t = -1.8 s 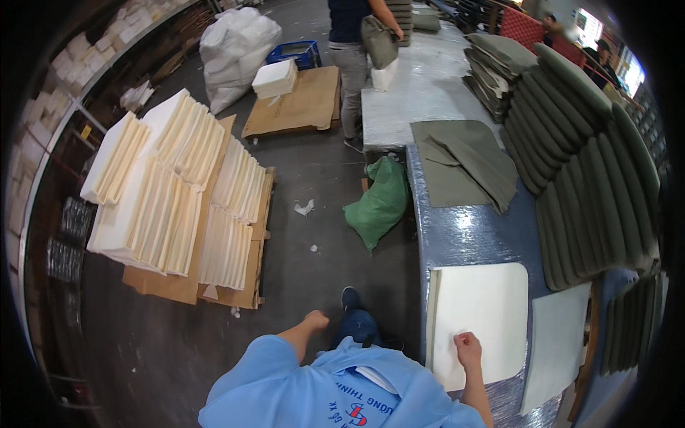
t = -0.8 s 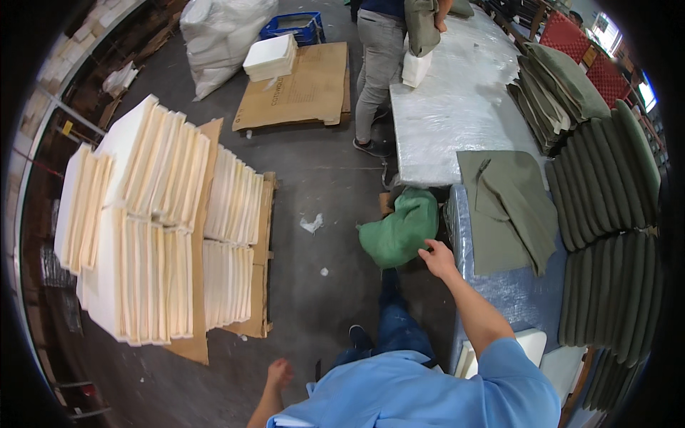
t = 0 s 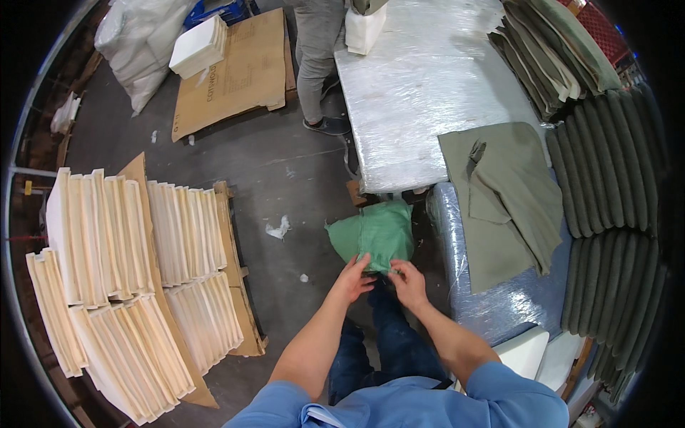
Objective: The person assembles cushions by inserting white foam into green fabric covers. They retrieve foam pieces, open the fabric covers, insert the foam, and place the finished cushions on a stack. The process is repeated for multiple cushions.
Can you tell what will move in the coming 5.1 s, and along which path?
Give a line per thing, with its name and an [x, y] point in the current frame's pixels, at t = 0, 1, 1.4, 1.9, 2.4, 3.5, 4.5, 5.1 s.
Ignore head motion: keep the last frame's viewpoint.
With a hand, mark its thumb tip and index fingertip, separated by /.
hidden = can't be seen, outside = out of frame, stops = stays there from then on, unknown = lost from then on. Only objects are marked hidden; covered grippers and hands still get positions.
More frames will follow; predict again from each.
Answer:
green woven sack: [375, 235] [376, 223] [385, 220] [384, 222] [383, 222] [380, 220] [375, 222] [370, 224]
left hand: [371, 258]/[368, 256] [359, 261]/[365, 240] [397, 245]/[385, 232] [365, 244]/[363, 255] [365, 244]/[364, 232] [385, 255]/[387, 241] [380, 244]/[375, 227] [373, 248]/[356, 225]
right hand: [391, 273]/[393, 269] [422, 212]/[426, 218] [455, 179]/[457, 171] [452, 189]/[449, 184] [453, 192]/[455, 187] [454, 197]/[449, 185] [392, 219]/[387, 215] [394, 221]/[393, 219]

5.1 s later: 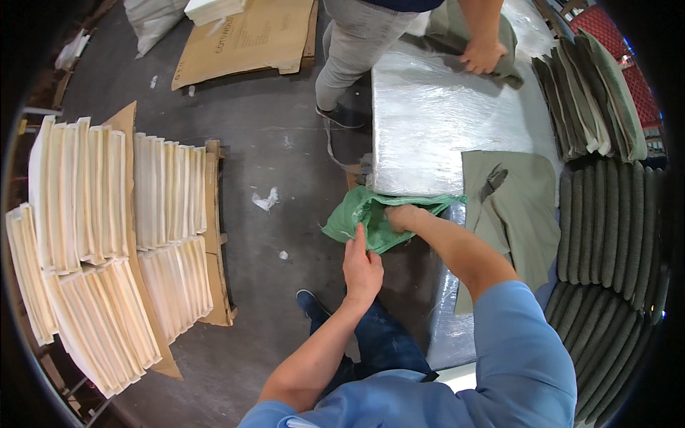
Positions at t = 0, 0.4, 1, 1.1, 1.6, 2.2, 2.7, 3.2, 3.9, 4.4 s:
green woven sack: [369, 218] [368, 219] [381, 224] [380, 224] [379, 221] [387, 222] stops
white fiber batting strip: hidden hidden hidden hidden hidden hidden [411, 230] [417, 224] [367, 213] [336, 214]
left hand: [371, 252]/[360, 223] [376, 257]/[367, 228] [371, 251]/[352, 237] [363, 246]/[351, 230] [347, 233]/[342, 216] [366, 234]/[360, 216] [367, 235]/[362, 219] [374, 238]/[356, 212] [336, 207]/[352, 195] [304, 205]/[308, 189]
right hand: [395, 222]/[394, 219] [379, 227]/[380, 224] [388, 254]/[386, 248] [396, 245]/[395, 237] [383, 219]/[383, 212] [369, 228]/[371, 220] [419, 240]/[420, 233] [443, 199]/[435, 202] [415, 212]/[403, 204] [415, 225]/[413, 221]

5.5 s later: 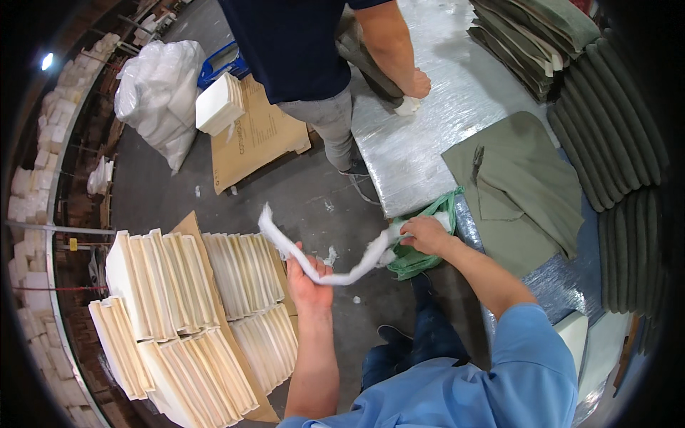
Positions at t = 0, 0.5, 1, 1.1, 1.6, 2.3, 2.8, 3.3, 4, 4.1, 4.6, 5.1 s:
white fiber batting strip: [334, 278] [413, 270] [412, 269] [405, 272] [372, 303] [396, 374] [511, 394] [535, 384] [547, 361] [552, 358] [547, 349] [552, 348]
left hand: [289, 257]/[299, 244] [424, 260]/[394, 255] [412, 265]/[407, 258] [406, 269]/[400, 259] [364, 306]/[354, 276] [397, 373]/[408, 353] [515, 384]/[518, 378] [541, 381]/[538, 377] [530, 383]/[536, 375] [548, 366]/[559, 356] [555, 340]/[568, 325] [567, 332]/[574, 315]
right hand: [405, 239]/[407, 234] [424, 224]/[423, 222] [430, 255]/[427, 252] [426, 248]/[423, 244] [423, 270]/[419, 242] [460, 380]/[460, 375] [516, 410]/[524, 390] [552, 375]/[550, 371] [578, 329]/[576, 326] [576, 330]/[575, 326] [569, 332]/[573, 332] [573, 327]/[575, 325]

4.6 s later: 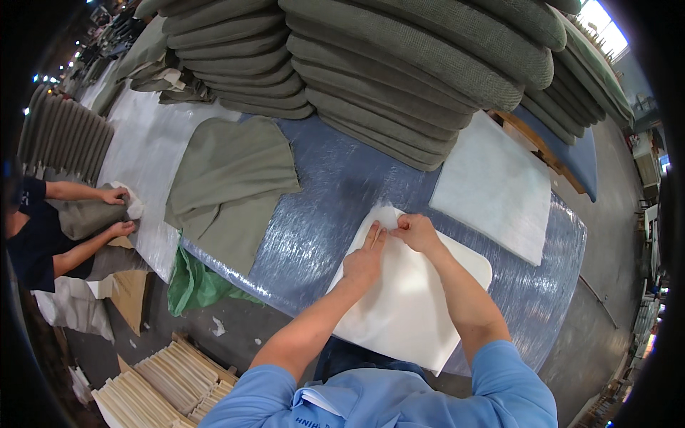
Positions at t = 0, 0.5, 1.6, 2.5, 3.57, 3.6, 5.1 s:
white fiber batting strip: [375, 273] [378, 267] [364, 264] [403, 324] [419, 313] [420, 313] [439, 308]
left hand: [371, 258]/[380, 230] [382, 237]/[375, 215] [379, 244]/[367, 208] [398, 334]/[398, 322] [442, 302]/[429, 308] [442, 303]/[428, 309] [455, 298]/[452, 299]
right hand: [392, 234]/[400, 228] [388, 226]/[390, 221] [381, 220]/[380, 196] [434, 303]/[426, 305] [452, 282]/[453, 282] [453, 279]/[454, 279] [480, 304]/[476, 301]

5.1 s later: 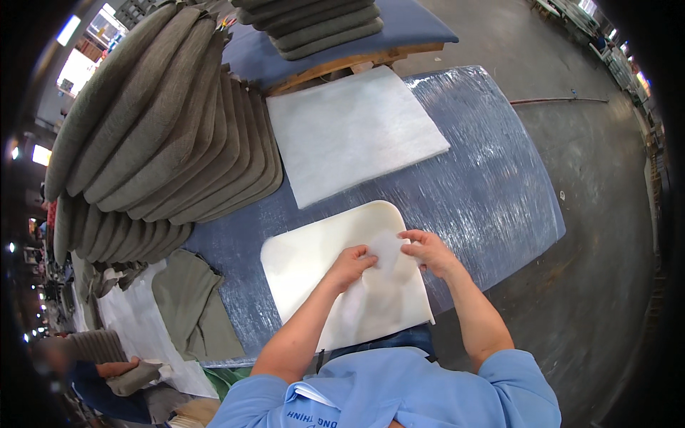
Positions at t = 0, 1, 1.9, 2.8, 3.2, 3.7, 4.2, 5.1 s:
white fiber batting strip: [369, 276] [380, 292] [379, 254] [375, 257] [375, 259] [373, 258] [371, 283] [380, 258]
left hand: [377, 257]/[380, 258] [399, 268]/[405, 263] [386, 215]/[391, 219] [385, 212]/[390, 216] [384, 212]/[390, 214] [386, 213]/[390, 215] [387, 246]/[392, 252] [394, 216]/[400, 219]
right hand: [404, 243]/[401, 242] [397, 217]/[399, 217] [391, 205]/[394, 202] [391, 206]/[384, 202] [382, 203]/[376, 204] [389, 187]/[383, 188] [380, 206]/[381, 209] [388, 200]/[394, 196]

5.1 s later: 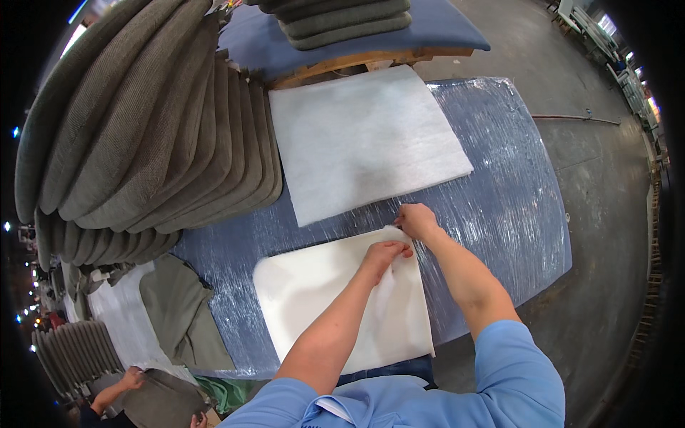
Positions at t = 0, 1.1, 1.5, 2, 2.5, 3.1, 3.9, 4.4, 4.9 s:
white fiber batting strip: [384, 287] [384, 288] [391, 293] [403, 301] [386, 326] [282, 287] [285, 296] [289, 298] [292, 296]
left hand: [403, 243]/[409, 246] [404, 243]/[410, 244] [410, 242]/[415, 247] [412, 260]/[412, 245] [368, 317]/[380, 307] [260, 255]/[267, 247] [260, 248]/[270, 244] [266, 272]/[266, 267] [240, 282]/[239, 282]
right hand: [397, 220]/[404, 216] [398, 216]/[406, 214] [397, 212]/[401, 214] [457, 269]/[451, 265] [373, 325]/[368, 313] [273, 290]/[275, 288] [280, 301]/[278, 289] [284, 303]/[281, 290] [288, 302]/[284, 288]

